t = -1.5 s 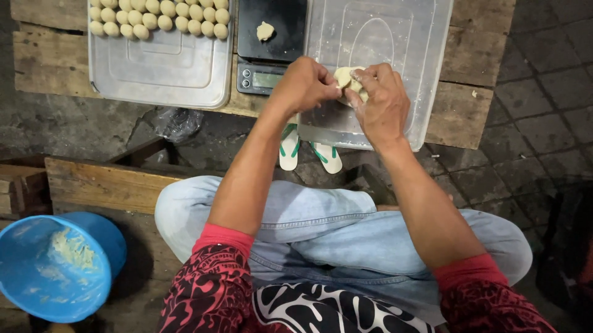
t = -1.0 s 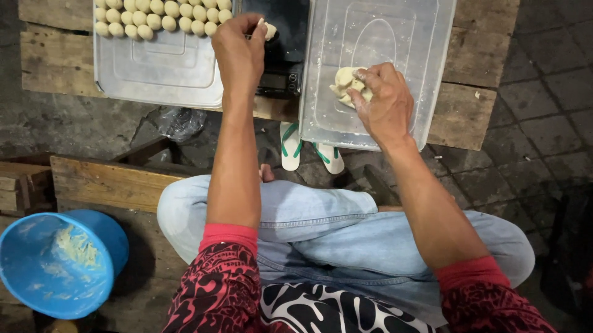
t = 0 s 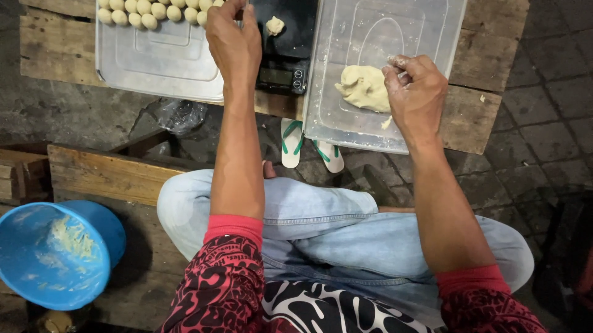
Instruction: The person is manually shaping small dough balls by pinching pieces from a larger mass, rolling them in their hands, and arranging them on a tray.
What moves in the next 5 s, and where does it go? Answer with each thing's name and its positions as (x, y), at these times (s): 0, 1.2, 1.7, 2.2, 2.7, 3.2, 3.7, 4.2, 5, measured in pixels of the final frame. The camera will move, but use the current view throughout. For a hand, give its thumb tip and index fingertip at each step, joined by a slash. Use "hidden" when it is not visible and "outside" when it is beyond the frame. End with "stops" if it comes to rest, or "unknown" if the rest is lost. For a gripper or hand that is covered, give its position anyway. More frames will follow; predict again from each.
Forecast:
small dough ball: (275, 26) (375, 61) (377, 60) (378, 64) (390, 61) hidden hidden hidden hidden
left hand: (250, 10)/(243, 6) (365, 70)/(372, 57) (368, 62)/(368, 60) (371, 60)/(375, 57) (379, 64)/(383, 56) (376, 44)/(399, 35) (347, 54)/(394, 30) (375, 61)/(409, 64) (355, 37)/(394, 13)
right hand: (388, 71)/(393, 62) (384, 70)/(389, 62) (371, 79)/(383, 53) (385, 74)/(392, 59) (393, 68)/(394, 63) (368, 84)/(375, 69) (350, 112)/(355, 57) (374, 92)/(398, 30) (335, 105)/(354, 51)

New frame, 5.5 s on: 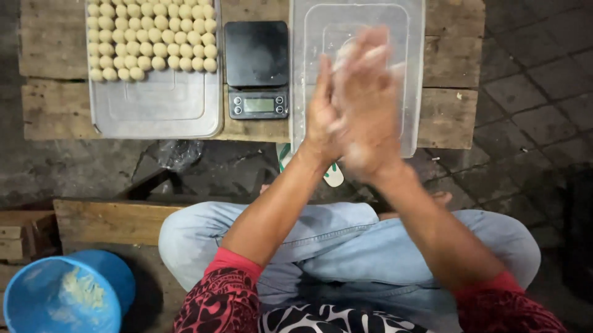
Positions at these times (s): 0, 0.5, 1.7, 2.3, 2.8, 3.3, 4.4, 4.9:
large lump of dough: (339, 105) (339, 105) (339, 105) (339, 105) (354, 101) (348, 98) (344, 98) (346, 104)
small dough ball: hidden hidden (133, 71) (145, 73) (155, 74) stops
left hand: (338, 79)/(365, 57) (342, 84)/(357, 102) (140, 74)/(131, 62) (153, 66)/(126, 49) (325, 115)/(329, 88) (332, 109)/(329, 98) (335, 106)/(329, 98) (347, 119)/(343, 114)
right hand: (349, 100)/(363, 45) (362, 88)/(372, 38) (368, 128)/(376, 100) (373, 120)/(378, 95) (350, 126)/(361, 91) (344, 115)/(347, 88) (344, 115)/(342, 90) (344, 111)/(343, 92)

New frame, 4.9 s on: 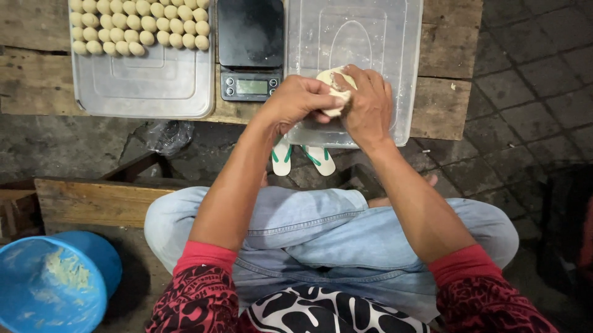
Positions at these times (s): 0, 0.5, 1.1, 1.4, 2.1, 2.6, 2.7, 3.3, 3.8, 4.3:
small dough ball: (339, 98) (343, 73) (342, 76) (344, 74) (257, 41) (246, 39) (243, 39) (243, 39) (243, 39) (250, 36)
left hand: (338, 104)/(335, 99) (337, 86)/(342, 69) (340, 86)/(346, 62) (340, 78)/(339, 69) (258, 43)/(250, 35) (268, 42)/(255, 22) (297, 69)/(288, 60) (313, 91)/(314, 94) (279, 60)/(280, 57) (245, 38)/(245, 36)
right hand: (336, 96)/(335, 77) (348, 81)/(350, 61) (359, 78)/(351, 78) (350, 88)/(346, 81) (355, 79)/(356, 70) (358, 78)/(361, 67) (359, 80)/(362, 69) (354, 86)/(359, 75) (347, 96)/(352, 76) (345, 97)/(350, 78)

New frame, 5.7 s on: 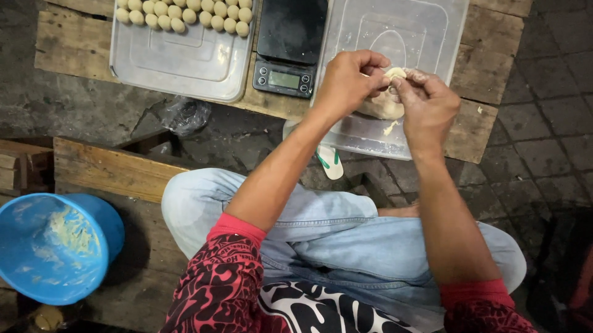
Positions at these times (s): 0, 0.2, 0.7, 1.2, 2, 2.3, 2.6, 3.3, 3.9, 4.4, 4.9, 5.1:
left hand: (383, 83)/(387, 71) (385, 78)/(382, 68) (395, 77)/(394, 74) (396, 84)/(400, 83) (384, 52)/(389, 55) (394, 74)/(403, 88) (397, 93)/(418, 90) (386, 96)/(408, 89) (392, 100)/(399, 78) (394, 96)/(424, 89) (399, 93)/(402, 68) (373, 51)/(417, 48)
right hand: (399, 85)/(405, 74) (391, 92)/(397, 75) (403, 85)/(406, 74) (409, 83)/(414, 75) (396, 88)/(395, 80) (392, 96)/(406, 56) (390, 107)/(411, 64) (387, 100)/(416, 49) (387, 95)/(407, 49) (411, 101)/(437, 46) (379, 104)/(389, 53) (372, 115)/(381, 65)

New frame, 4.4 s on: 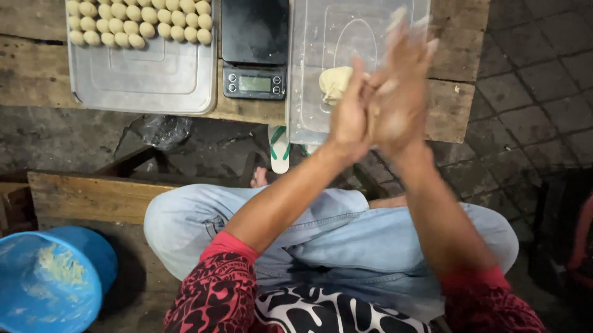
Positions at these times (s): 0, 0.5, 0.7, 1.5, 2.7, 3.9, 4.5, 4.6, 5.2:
small dough ball: hidden hidden hidden hidden (80, 32) (141, 42) (157, 53) stops
left hand: (363, 87)/(393, 76) (370, 82)/(372, 55) (334, 43)/(379, 34) (359, 65)/(380, 48) (104, 36)/(89, 23) (148, 47)/(145, 35) (348, 158)/(351, 135) (355, 163)/(357, 140) (358, 160)/(359, 136)
right hand: (377, 91)/(396, 30) (346, 98)/(349, 44) (342, 110)/(343, 57) (340, 98)/(340, 50) (440, 43)/(437, 24) (411, 48)/(406, 44) (341, 101)/(362, 63) (330, 110)/(355, 68) (330, 90)/(343, 65)

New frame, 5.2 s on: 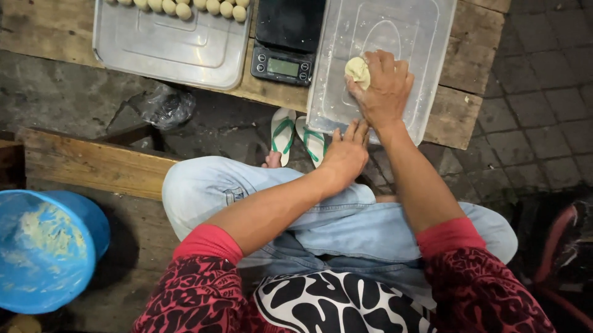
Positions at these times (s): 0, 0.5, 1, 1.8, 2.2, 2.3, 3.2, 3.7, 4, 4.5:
large lump of dough: (365, 74) (367, 70) (366, 64) (372, 83) (375, 84) (374, 83) (399, 92) (402, 84) (403, 87) (405, 115)
left hand: (361, 153)/(364, 130) (361, 155)/(364, 137) (364, 152)/(368, 130) (364, 146)/(370, 127) (365, 147)/(368, 129) (366, 145)/(368, 129) (367, 145)/(372, 127) (367, 147)/(371, 128) (368, 147)/(372, 130) (371, 138)/(376, 127)
right hand: (347, 79)/(364, 55) (335, 83)/(374, 50) (349, 71)/(367, 47) (361, 86)/(367, 72) (352, 83)/(357, 71) (354, 81)/(358, 70) (399, 96)/(403, 87) (374, 92)/(404, 67) (392, 85)/(411, 70) (405, 103)/(423, 104)

